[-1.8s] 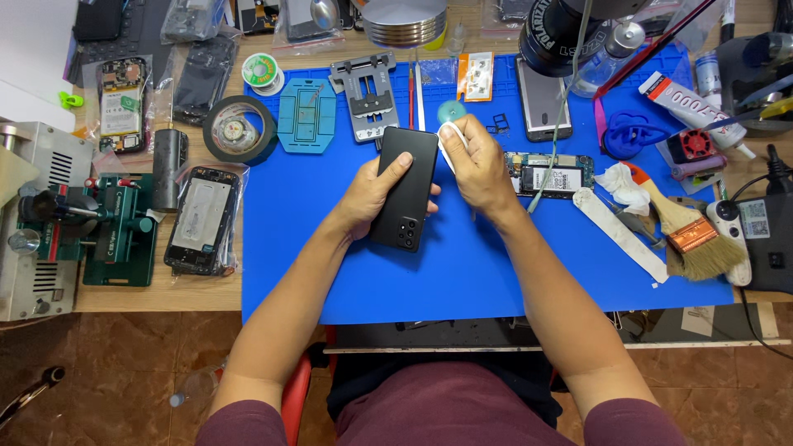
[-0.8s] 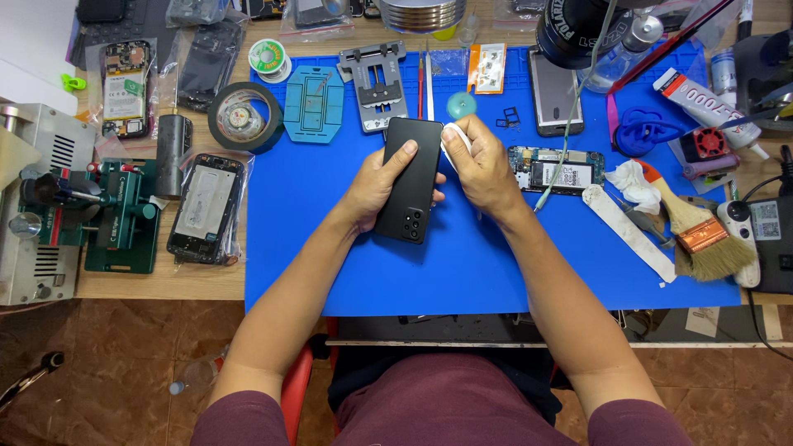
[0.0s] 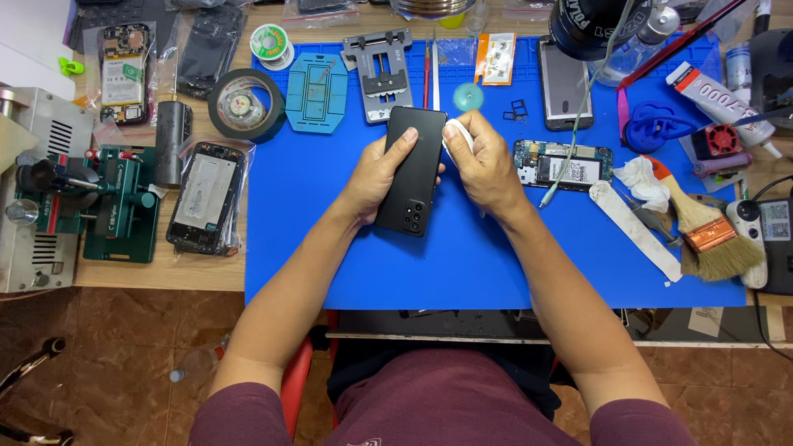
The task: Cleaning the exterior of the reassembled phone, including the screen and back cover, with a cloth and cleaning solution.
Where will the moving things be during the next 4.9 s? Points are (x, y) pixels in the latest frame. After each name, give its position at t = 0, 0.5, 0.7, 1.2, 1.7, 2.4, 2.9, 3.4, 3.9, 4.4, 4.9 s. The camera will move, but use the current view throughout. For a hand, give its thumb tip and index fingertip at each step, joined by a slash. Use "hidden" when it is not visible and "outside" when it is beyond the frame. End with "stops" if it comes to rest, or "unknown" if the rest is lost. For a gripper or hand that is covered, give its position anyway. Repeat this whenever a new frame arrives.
black Samsung smartphone: (411, 171) (411, 170) (409, 170) (409, 169) (394, 155) (365, 133) (360, 131) (349, 123) (378, 103) (379, 105) (363, 101)
white cleaning cloth: (456, 134) (454, 134) (454, 134) (452, 136) (434, 152) (414, 167) (414, 166) (420, 159) (458, 131) (452, 133) (427, 151)
left hand: (427, 131)/(430, 159) (424, 127)/(426, 154) (422, 127)/(425, 153) (417, 127)/(422, 150) (395, 113)/(403, 134) (350, 97)/(380, 108) (344, 97)/(364, 110) (321, 98)/(339, 91) (372, 100)/(420, 81) (368, 102)/(380, 64) (350, 99)/(365, 61)
right hand: (449, 131)/(446, 147) (448, 131)/(447, 147) (446, 130)/(446, 148) (441, 136)/(439, 152) (426, 153)/(428, 168) (408, 172)/(419, 187) (408, 172)/(419, 186) (413, 161)/(419, 177) (459, 122)/(459, 144) (452, 128)/(448, 145) (428, 146)/(426, 163)

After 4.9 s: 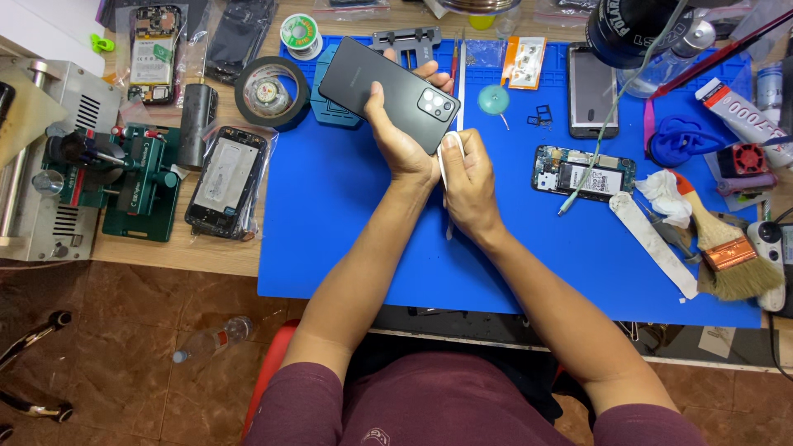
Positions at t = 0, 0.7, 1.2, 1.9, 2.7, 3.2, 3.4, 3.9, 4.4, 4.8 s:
black Samsung smartphone: (389, 95) (384, 96) (421, 97) (440, 163) (428, 161) (430, 162) (433, 164) (434, 164) (425, 168) (422, 170)
white cleaning cloth: (449, 150) (444, 157) (490, 134) (501, 122) (496, 128) (493, 125) (498, 124) (509, 123) (490, 127) (482, 132)
left hand: (376, 92)/(393, 56) (374, 92)/(396, 58) (309, 71)/(410, 52) (455, 136)/(463, 137) (448, 148)/(460, 133) (452, 161)/(461, 132) (455, 166)/(459, 132) (454, 160)/(459, 129) (444, 154)/(441, 103) (441, 151)/(435, 103)
right hand: (450, 144)/(447, 161) (440, 153)/(441, 168) (494, 117)/(486, 133) (495, 115)/(489, 133) (484, 124)/(486, 133) (485, 122)/(487, 131) (482, 120)/(488, 127) (488, 118)/(490, 133) (480, 120)/(476, 131) (478, 121)/(471, 134)

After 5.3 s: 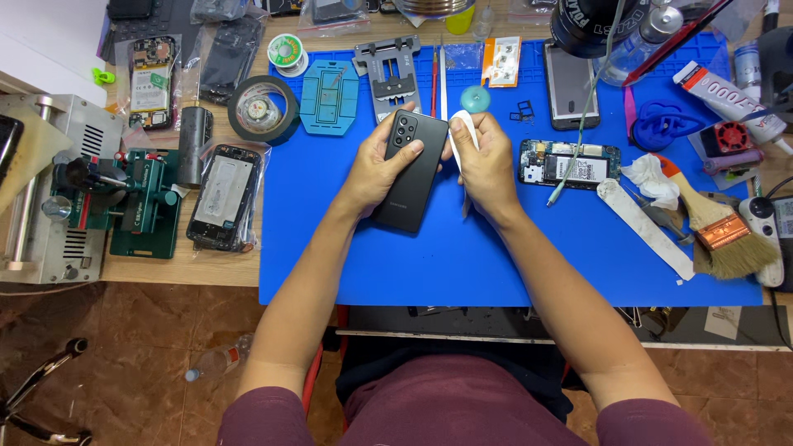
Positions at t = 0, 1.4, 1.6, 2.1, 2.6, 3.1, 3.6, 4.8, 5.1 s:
black Samsung smartphone: (409, 172) (400, 182) (400, 179) (391, 164) (357, 138) (371, 125) (382, 114) (375, 103) (373, 98)
white cleaning cloth: (461, 134) (446, 149) (445, 154) (430, 159) (421, 172) (450, 166) (455, 163) (454, 181) (444, 154)
left hand: (425, 148)/(415, 104) (421, 138)/(419, 128) (413, 131)/(411, 119) (392, 118)/(389, 113) (330, 97)/(323, 87) (353, 117)/(366, 85) (361, 106)/(362, 69) (420, 126)/(393, 86) (421, 123)/(382, 88)
right hand: (456, 123)/(452, 133) (444, 129)/(439, 142) (443, 133)/(440, 145) (421, 158)/(426, 171) (408, 172)/(415, 186) (450, 128)/(445, 147) (455, 129)/(450, 145) (445, 136)/(444, 144) (435, 160)/(429, 140)

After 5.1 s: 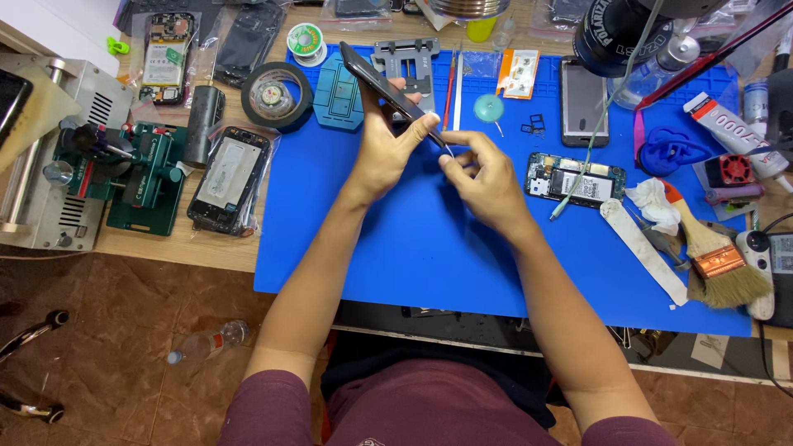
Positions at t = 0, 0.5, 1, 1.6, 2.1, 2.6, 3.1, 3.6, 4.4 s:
black Samsung smartphone: (389, 95) (375, 98) (373, 98) (367, 95) (375, 97) (369, 96) (373, 97) (374, 100) (381, 104)
white cleaning cloth: (454, 159) (460, 152) (458, 157) (449, 158) (438, 163) (432, 159) (434, 159) (434, 154) hidden
left hand: (434, 125)/(399, 87) (409, 118)/(365, 76) (406, 120)/(359, 72) (399, 119)/(356, 68) (408, 129)/(364, 66) (407, 129)/(353, 66) (410, 132)/(357, 67) (414, 129)/(354, 72) (418, 130)/(366, 74)
right hand: (444, 164)/(441, 143) (456, 152)/(448, 144) (445, 159)/(448, 144) (451, 158)/(440, 148) (440, 163)/(440, 165) (438, 166)/(432, 160) (442, 163)/(435, 159) (440, 162)/(436, 153) (443, 164)/(434, 147)

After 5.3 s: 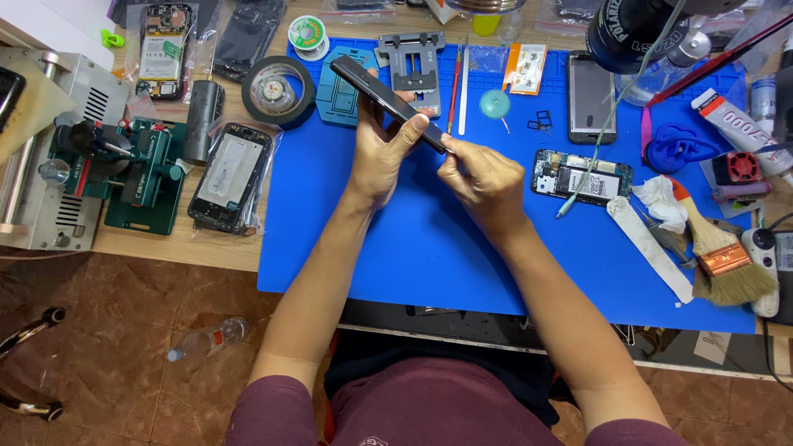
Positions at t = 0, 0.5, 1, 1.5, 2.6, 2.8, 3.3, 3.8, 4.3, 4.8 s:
black Samsung smartphone: (388, 102) (388, 103) (379, 104) (354, 105) (443, 149) (444, 149) (442, 148) (437, 156) stops
white cleaning cloth: hidden hidden hidden (452, 149) (500, 142) (503, 140) (501, 138) (492, 140) (488, 142) (483, 140)
left hand: (422, 125)/(376, 76) (420, 122)/(378, 78) (422, 148)/(402, 86) (390, 125)/(363, 65) (458, 136)/(445, 77) (455, 136)/(441, 78) (450, 136)/(436, 78) (449, 139)/(436, 86) stops
right hand: (455, 157)/(445, 147) (455, 155)/(446, 146) (444, 158)/(435, 148) (438, 138)/(436, 123) (499, 97)/(492, 106) (498, 99)/(493, 107) (494, 98)/(486, 107) (488, 100)/(481, 103) (489, 101)/(478, 104) (493, 105)/(483, 124)

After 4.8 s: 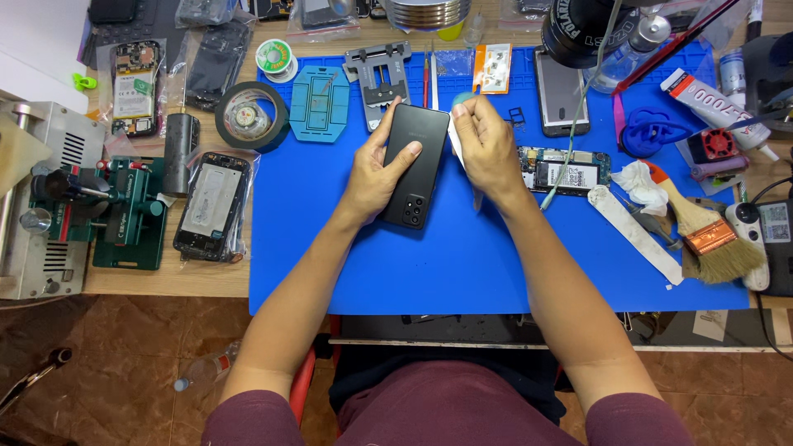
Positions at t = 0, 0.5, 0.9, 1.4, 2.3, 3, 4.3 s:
black Samsung smartphone: (413, 165) (410, 165) (410, 165) (406, 163) (409, 164) (399, 154) (401, 157)
white cleaning cloth: (456, 145) (454, 151) (453, 153) (443, 160) (451, 152) (436, 158) (439, 168)
left hand: (419, 149)/(399, 100) (418, 148)/(397, 100) (420, 147)/(399, 98) (411, 140)/(390, 96) (415, 145)/(396, 102) (405, 135)/(385, 99) (406, 135)/(387, 100)
right hand: (461, 109)/(454, 128) (452, 120)/(447, 140) (448, 125)/(444, 144) (436, 136)/(435, 151) (448, 122)/(443, 143) (435, 134)/(429, 151) (434, 149)/(434, 163)

